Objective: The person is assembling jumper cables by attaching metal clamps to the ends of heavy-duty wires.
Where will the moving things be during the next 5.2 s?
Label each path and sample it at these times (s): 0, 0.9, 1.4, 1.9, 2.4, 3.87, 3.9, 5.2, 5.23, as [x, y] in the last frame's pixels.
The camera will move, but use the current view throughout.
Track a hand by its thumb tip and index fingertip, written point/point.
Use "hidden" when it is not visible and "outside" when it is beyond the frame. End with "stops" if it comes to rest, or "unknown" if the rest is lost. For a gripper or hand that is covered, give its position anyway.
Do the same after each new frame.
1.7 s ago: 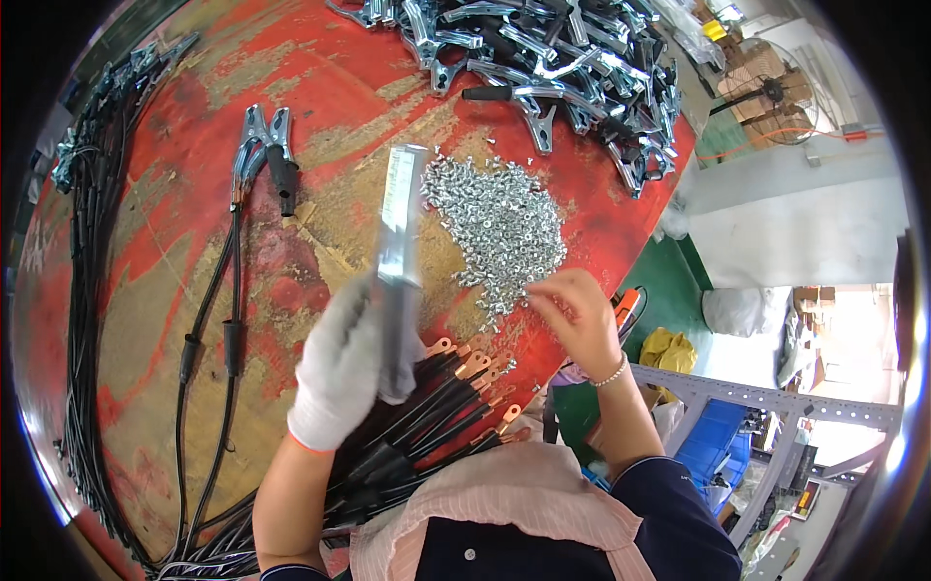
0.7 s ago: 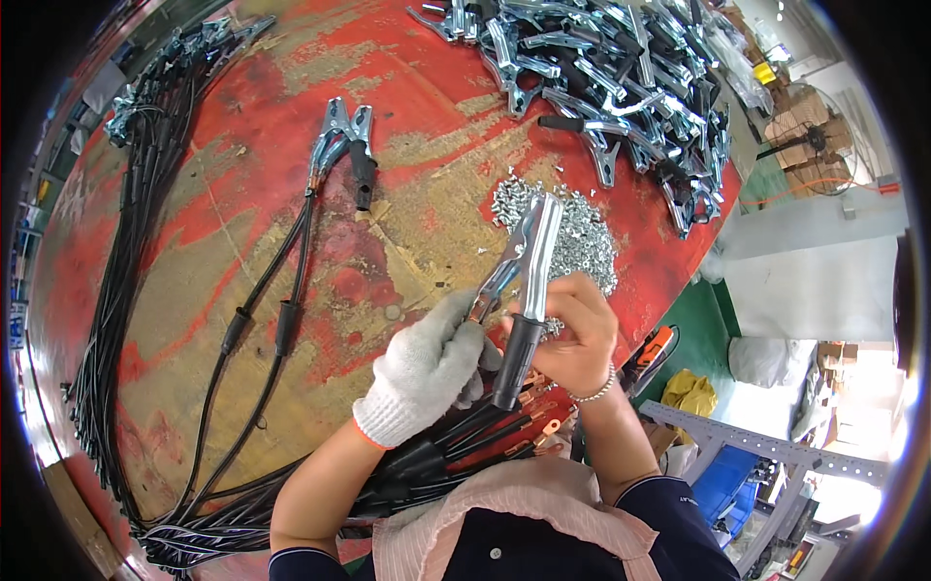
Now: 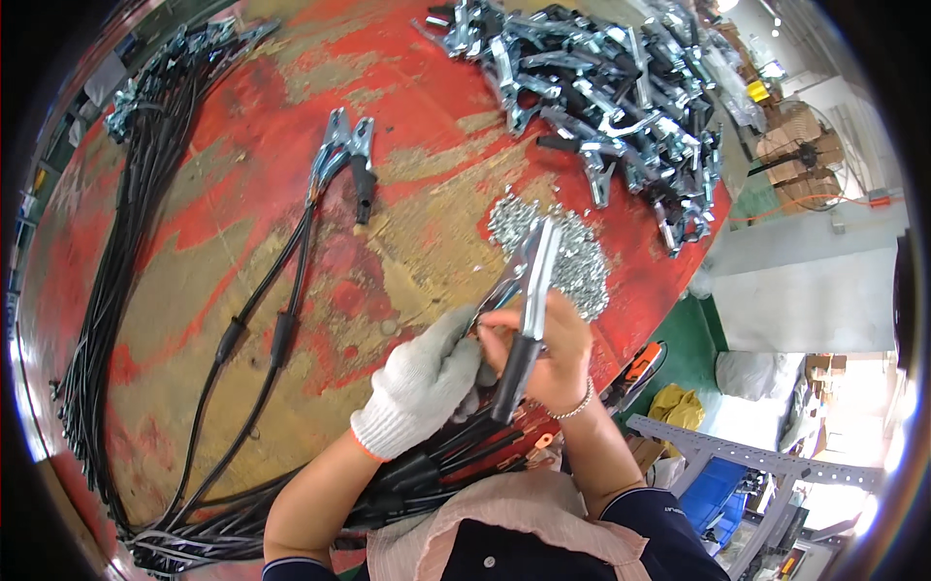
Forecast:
metal clamp with black grip: [529, 302] [524, 295] [525, 293] [517, 293] [322, 163] [291, 168] stops
metal clamp with black grip: [592, 158] [592, 158] [592, 158] [592, 158] [592, 158] [595, 339] [597, 334] [619, 327] [623, 329]
black cable with copper lug: hidden hidden hidden hidden hidden [434, 347] [436, 348] [466, 347] [464, 347]
left hand: [464, 348]/[476, 326] [465, 343]/[471, 316] [465, 345]/[476, 323] [460, 346]/[467, 317] [292, 209]/[275, 202] [422, 367]/[416, 351] [421, 368]/[419, 352] [450, 364]/[437, 349] [439, 366]/[423, 352]
right hand: [487, 329]/[492, 317] [476, 335]/[485, 317] [488, 349]/[488, 321] [481, 354]/[487, 328] [616, 168]/[599, 139] [624, 344]/[604, 303] [622, 344]/[604, 303] [653, 325]/[621, 295] [658, 327]/[625, 296]

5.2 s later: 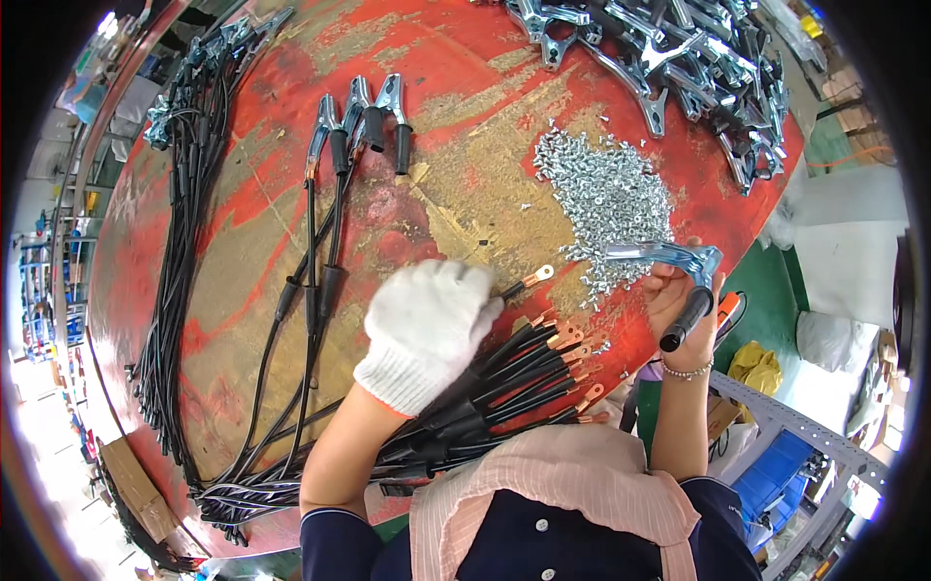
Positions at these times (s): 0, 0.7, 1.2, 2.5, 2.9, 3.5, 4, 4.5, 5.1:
metal clamp with black grip: [687, 273] [686, 280] [658, 280] [623, 305] [620, 296] [560, 233] [609, 275] [613, 284] [506, 228]
black cable with copper lug: [514, 289] [514, 286] [508, 266] [535, 306] [550, 291] [514, 257] [535, 283] [538, 290] [480, 247]
left hand: [487, 309]/[471, 294] [498, 314]/[491, 294] [498, 281]/[500, 288] [530, 319]/[525, 324] [531, 303]/[537, 300] [505, 271]/[513, 265] [525, 301]/[538, 290] [528, 304]/[540, 295] [477, 260]/[490, 246]
right hand: [727, 274]/[692, 237] [719, 282]/[688, 245] [696, 275]/[665, 241] [637, 330]/[622, 258] [654, 289]/[626, 237] [566, 200]/[573, 200] [565, 265]/[560, 247] [559, 280]/[553, 267] [648, 283]/[645, 269]

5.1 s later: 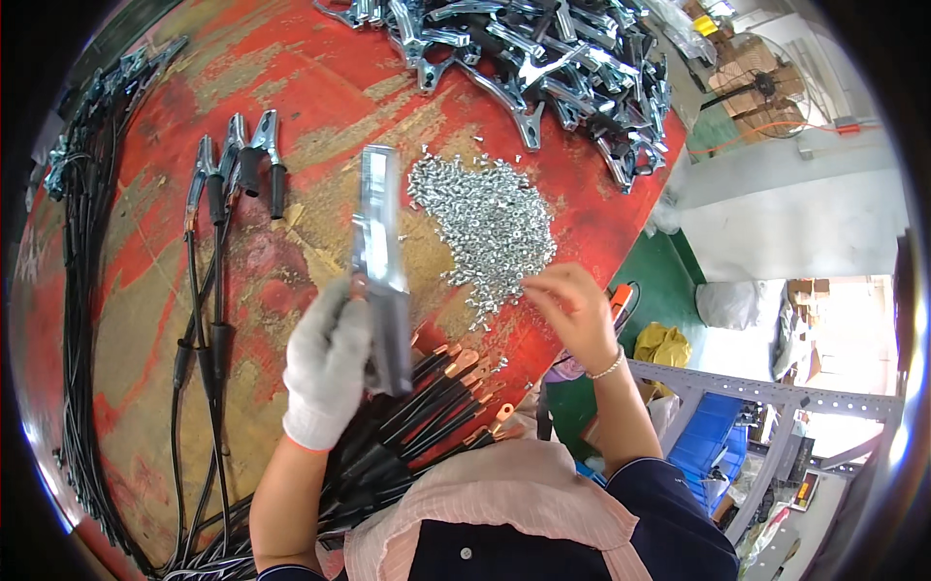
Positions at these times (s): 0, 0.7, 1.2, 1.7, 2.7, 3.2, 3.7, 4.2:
metal clamp with black grip: [381, 264] [433, 260] [446, 257] [442, 258] [445, 256] [434, 244] stops
black cable with copper lug: [358, 288] [390, 305] [396, 306] [391, 309] [392, 303] [384, 297] stops
left hand: [356, 302]/[367, 285] [389, 320]/[401, 298] [392, 320]/[405, 302] [393, 322]/[407, 296] [389, 318]/[393, 290] stops
right hand: [534, 295]/[528, 281] [499, 308]/[504, 296] [410, 298]/[403, 288] [405, 305]/[399, 289] [398, 301]/[400, 288] [393, 295]/[401, 279] [390, 295]/[393, 279] [388, 298]/[394, 283]

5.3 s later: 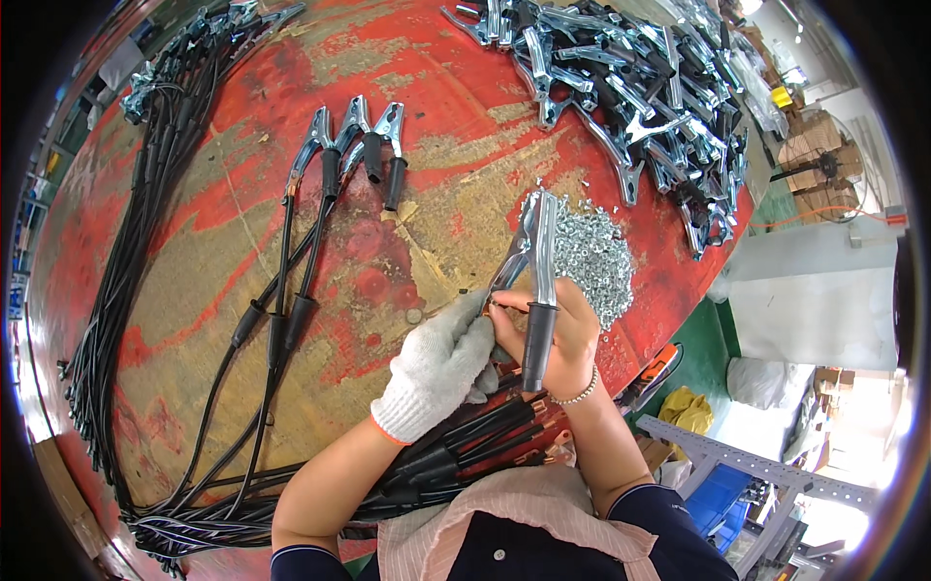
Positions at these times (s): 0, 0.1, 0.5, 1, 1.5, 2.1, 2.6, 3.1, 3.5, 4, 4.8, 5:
metal clamp with black grip: [537, 272] [538, 271] [539, 272] [537, 273] [542, 275] [537, 275] [484, 268] [433, 245] [439, 250] [455, 259] [538, 279] [559, 281]
black cable with copper lug: [484, 311] [486, 310] [486, 311] [484, 310] [487, 312] [486, 310] [451, 359] [414, 409] [422, 410] [429, 404] hidden hidden
left hand: [485, 325]/[494, 303] [486, 324]/[495, 302] [485, 326]/[498, 309] [485, 324]/[494, 306] [483, 326]/[492, 302] [486, 327]/[495, 308] [468, 314]/[485, 300] [442, 308]/[440, 295] [450, 302]/[445, 291] [459, 311]/[463, 301] [494, 318]/[500, 303] [506, 318]/[512, 306]
right hand: [502, 312]/[504, 294] [502, 310]/[504, 294] [499, 312]/[506, 295] [501, 311]/[507, 296] [497, 312]/[509, 296] [497, 311]/[506, 302] [561, 290]/[561, 277] [591, 295]/[552, 283] [624, 386]/[610, 374] [640, 346]/[647, 334] [536, 284]/[541, 282] [525, 286]/[524, 283]

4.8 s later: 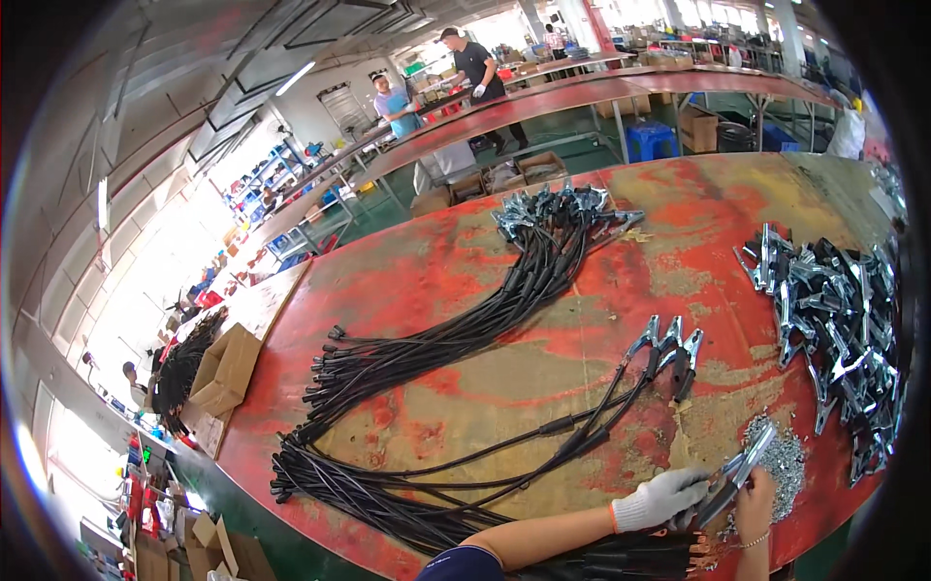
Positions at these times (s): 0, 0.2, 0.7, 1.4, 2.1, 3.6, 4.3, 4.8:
metal clamp with black grip: [740, 471] [752, 475] [753, 480] [726, 448] [725, 448] [736, 452] stops
left hand: [705, 486]/[712, 483] [711, 488]/[717, 486] [706, 488]/[717, 468] [696, 473]/[703, 473] [693, 481]/[699, 474] [705, 475]/[712, 462] [697, 479]/[705, 466] [699, 482]/[709, 469]
right hand: [737, 481]/[741, 481] [731, 477]/[731, 477] [737, 482]/[735, 483] [732, 550]/[738, 540] [743, 536]/[748, 528] [714, 473]/[725, 469] [710, 473]/[718, 466] [711, 487]/[718, 469]

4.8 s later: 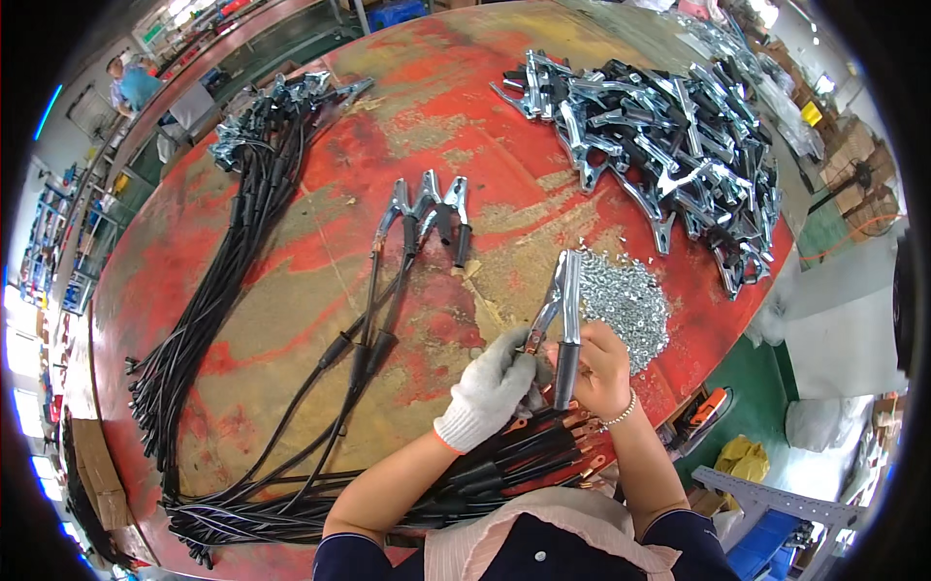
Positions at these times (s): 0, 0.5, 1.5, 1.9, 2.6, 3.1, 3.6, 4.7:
metal clamp with black grip: [563, 315] [561, 320] [404, 233] [393, 233] stops
metal clamp with black grip: [633, 184] [633, 184] [633, 184] [642, 177] [635, 347] [672, 344] [638, 369] [628, 384]
black cable with copper lug: [527, 350] [523, 352] [396, 373] [412, 356] stops
black cable with copper lug: hidden hidden hidden [491, 423] [410, 355] [546, 353] [544, 387] [554, 391]
left hand: [530, 359]/[535, 338] [522, 363]/[527, 339] [396, 278]/[377, 261] [486, 415]/[485, 401] [409, 364]/[413, 368] [541, 362]/[540, 365] [547, 392]/[539, 399] [551, 399]/[544, 401]
right hand: [547, 361]/[546, 340] [552, 366]/[546, 345] [641, 221]/[650, 195] [642, 195]/[652, 189] [641, 386]/[621, 336] [674, 373]/[675, 336] [651, 374]/[649, 334] [637, 396]/[634, 354]

